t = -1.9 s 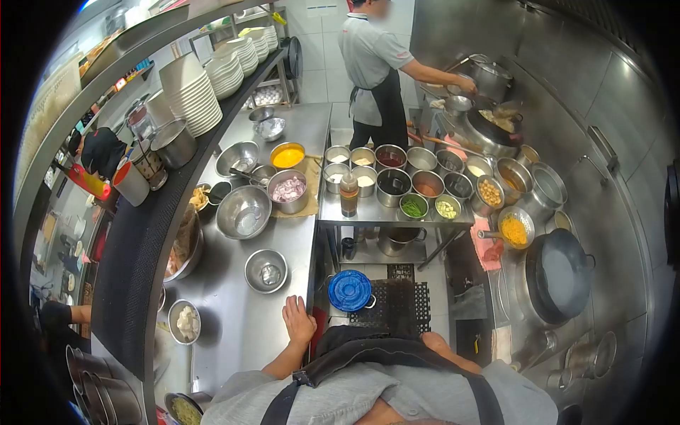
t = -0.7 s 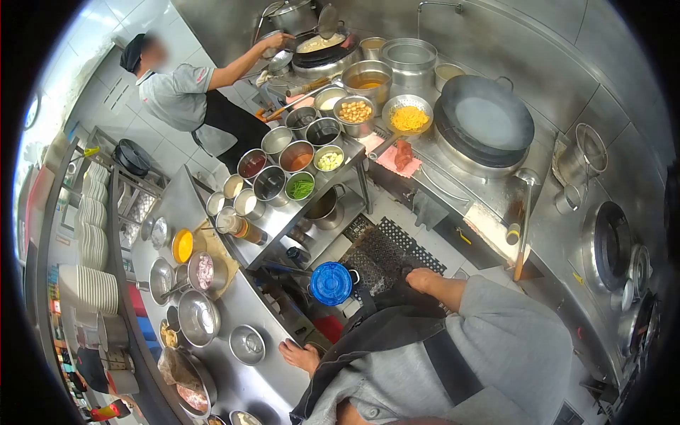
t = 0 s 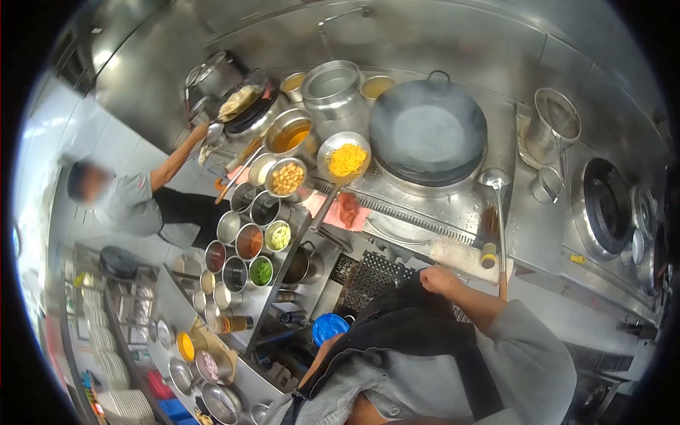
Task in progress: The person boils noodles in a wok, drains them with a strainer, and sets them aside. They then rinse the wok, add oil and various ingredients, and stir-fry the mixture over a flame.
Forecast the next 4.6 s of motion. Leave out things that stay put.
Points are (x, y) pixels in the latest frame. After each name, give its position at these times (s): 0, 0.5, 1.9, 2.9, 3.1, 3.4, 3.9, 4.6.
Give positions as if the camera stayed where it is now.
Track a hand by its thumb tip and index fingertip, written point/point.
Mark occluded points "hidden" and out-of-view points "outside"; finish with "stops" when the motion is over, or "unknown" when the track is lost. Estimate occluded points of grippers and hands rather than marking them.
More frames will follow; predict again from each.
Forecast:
perforated steel strainer with handle: (343, 159) (343, 159) (377, 102) (389, 101) (382, 91) (338, 103) (339, 160) (340, 154)
long steel ladle: (500, 221) (499, 219) (473, 191) (473, 149) (469, 142) (465, 142) (482, 174) (475, 154)
clump of yellow noodles: (346, 160) (346, 160) (377, 101) (413, 130) stops
left hand: (350, 327)/(352, 324) (298, 213)/(303, 220) (341, 164)/(343, 158) (352, 162)/(349, 139) (346, 159)/(345, 143) (331, 183)/(329, 168) (316, 203)/(318, 206) (346, 318)/(346, 325)
right hand: (426, 281)/(423, 281) (509, 267)/(514, 265) (480, 271)/(487, 260) (479, 221)/(486, 208) (476, 220)/(483, 207) (468, 231)/(476, 219) (471, 246)/(480, 239) (468, 212)/(473, 206)

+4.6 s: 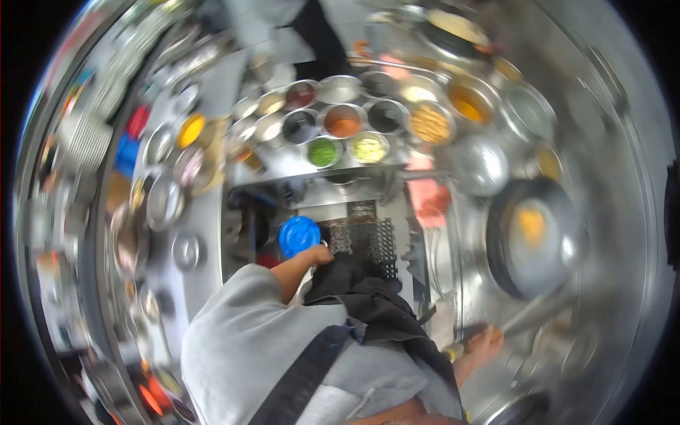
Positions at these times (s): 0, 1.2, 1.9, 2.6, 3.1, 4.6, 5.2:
long steel ladle: (537, 303) hidden (530, 313) (529, 304) (528, 306) (533, 356) (545, 290)
small steel bowl of white cubes: (150, 303) (148, 305) (186, 265) (424, 233) (479, 251) (482, 295) (363, 222)
left hand: (333, 260)/(325, 263) (162, 305)/(166, 301) (181, 285)/(179, 286) (380, 223)/(381, 218) (438, 232)/(441, 227) (457, 275)/(458, 269) (336, 232)/(333, 227)
right hand: (491, 327)/(496, 328) (440, 331)/(434, 335) (493, 344)/(503, 339) (506, 346)/(505, 343) (501, 365)/(494, 361) (497, 410)/(495, 401) (517, 321)/(526, 313)

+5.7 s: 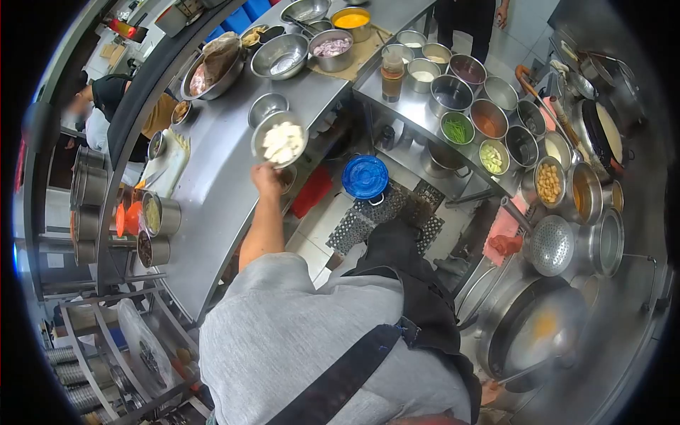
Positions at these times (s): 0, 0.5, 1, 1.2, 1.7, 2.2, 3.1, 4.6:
long steel ladle: (534, 368) (534, 369) (522, 369) (522, 365) (528, 370) (517, 375) (520, 373) (514, 384)
small steel bowl of white cubes: (280, 140) (235, 163) hidden hidden hidden hidden hidden hidden
clump of yellow noodles: (544, 325) (544, 325) (541, 338) (545, 332) (542, 334) (542, 335) stops
left hand: (273, 164)/(266, 163) (271, 155)/(284, 159) (440, 218)/(438, 216) (422, 214)/(419, 212) (403, 187)/(402, 186) (426, 195)/(423, 196) (431, 196)/(429, 197) (434, 203)/(432, 205)
right hand: (492, 383)/(505, 382) (497, 376)/(506, 378) (476, 378)/(489, 380) (473, 381)/(484, 382) (484, 376)/(494, 381) (481, 379)/(488, 382) (466, 383)/(478, 387) (458, 394)/(473, 398)

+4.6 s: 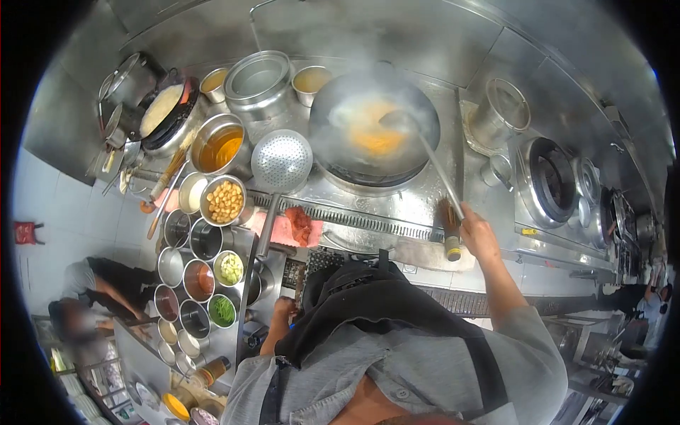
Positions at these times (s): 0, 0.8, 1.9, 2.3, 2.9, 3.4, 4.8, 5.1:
long steel ladle: (431, 157) (392, 159) (393, 146) (396, 145) (403, 164) (407, 165) (397, 154) (440, 178)
clump of yellow noodles: (375, 133) (356, 130) (370, 133) (364, 135) hidden hidden hidden hidden
left hand: (294, 302)/(296, 302) (284, 298)/(283, 300) (276, 290)/(277, 290) (273, 318)/(272, 318) (279, 306)/(280, 307) (275, 292)/(277, 293) (286, 296)/(286, 299) (302, 301)/(302, 301)
right hand: (461, 224)/(461, 202) (411, 215)/(414, 201) (406, 203)/(412, 181) (405, 204)/(410, 183) (428, 222)/(430, 207) (424, 216)/(427, 200) (432, 211)/(429, 191) (484, 238)/(481, 218)

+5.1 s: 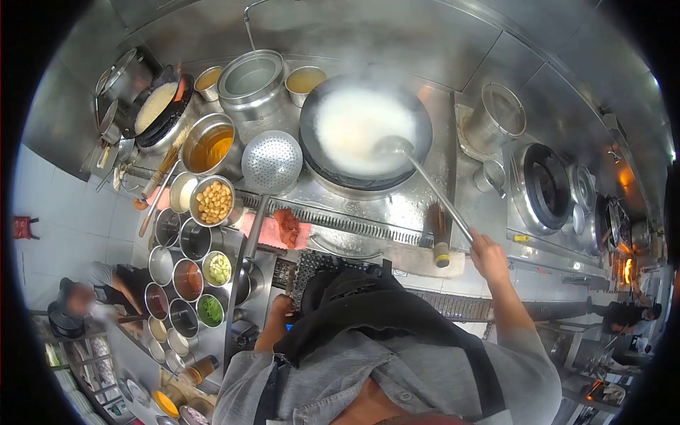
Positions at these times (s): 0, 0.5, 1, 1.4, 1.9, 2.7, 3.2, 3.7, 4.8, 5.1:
long steel ladle: (429, 184) (410, 154) (425, 132) (398, 174) (408, 156) (404, 154) (402, 147) (390, 169) (413, 163) (416, 180)
crumpled red cloth: (287, 227) (287, 227) (287, 227) (287, 227) (287, 227) (287, 227) (287, 227) (288, 226) (346, 184) (341, 182)
clump of yellow noodles: hidden hidden hidden hidden (352, 147) hidden hidden hidden (367, 130) (371, 130)
left hand: (290, 302)/(290, 303) (307, 296)/(308, 296) (303, 328)/(303, 329) (305, 294)/(302, 296) (384, 285)/(389, 274) (388, 282)/(389, 271) (276, 279)/(273, 275) (293, 229)/(280, 226) (345, 169)/(349, 171) (345, 175)/(347, 176)
right hand: (473, 246)/(471, 226) (447, 207)/(445, 188) (439, 180)/(440, 164) (421, 215)/(419, 211) (445, 224)/(444, 201) (445, 207)/(439, 188) (415, 192)/(415, 183) (420, 224)/(417, 206) (422, 233)/(429, 211) (425, 250)/(433, 229)

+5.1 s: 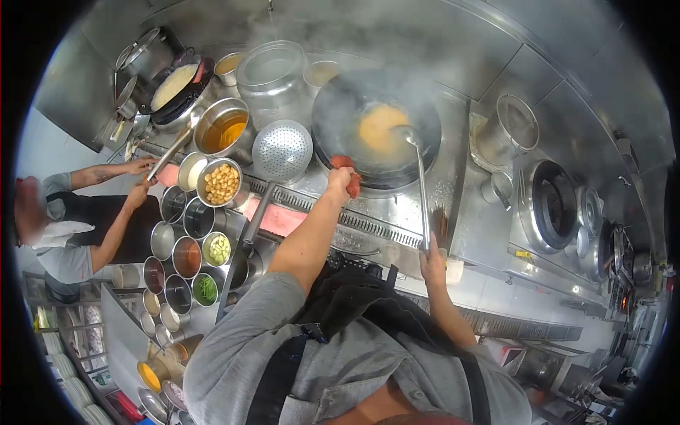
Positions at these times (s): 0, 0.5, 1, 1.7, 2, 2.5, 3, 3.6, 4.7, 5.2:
long steel ladle: (422, 183) (435, 207) (444, 213) (435, 203) (432, 197) (430, 191) (427, 185) (422, 173) (409, 156) (381, 146)
large black wok: (377, 126) (374, 134) (358, 150) (346, 156) (344, 152) (342, 151) (339, 147) (335, 146) (336, 134) (333, 120)
crumpled red cloth: (347, 176) (330, 183) (310, 211) (296, 228) (295, 224) (293, 227) (292, 227) (290, 226) (301, 232) (319, 227)
clump of yellow noodles: (382, 129) (369, 119) (346, 149) (320, 148) (314, 151) (303, 153) (300, 152) (276, 153) (270, 163) (270, 163)
left hand: (352, 170)/(354, 171) (334, 176)/(336, 180) (315, 208)/(316, 210) (300, 223)/(304, 224) (298, 222)/(304, 219) (296, 222)/(299, 220) (295, 220)/(297, 217) (295, 220)/(298, 216) (300, 213)/(313, 210) (321, 215)/(332, 220)
right hand: (424, 253)/(434, 233) (439, 292)/(449, 272) (448, 309)/(459, 286) (444, 306)/(455, 283) (444, 299)/(455, 276) (443, 294)/(454, 270) (448, 289)/(457, 262) (450, 282)/(455, 253) (454, 272)/(459, 240) (458, 263)/(458, 230)

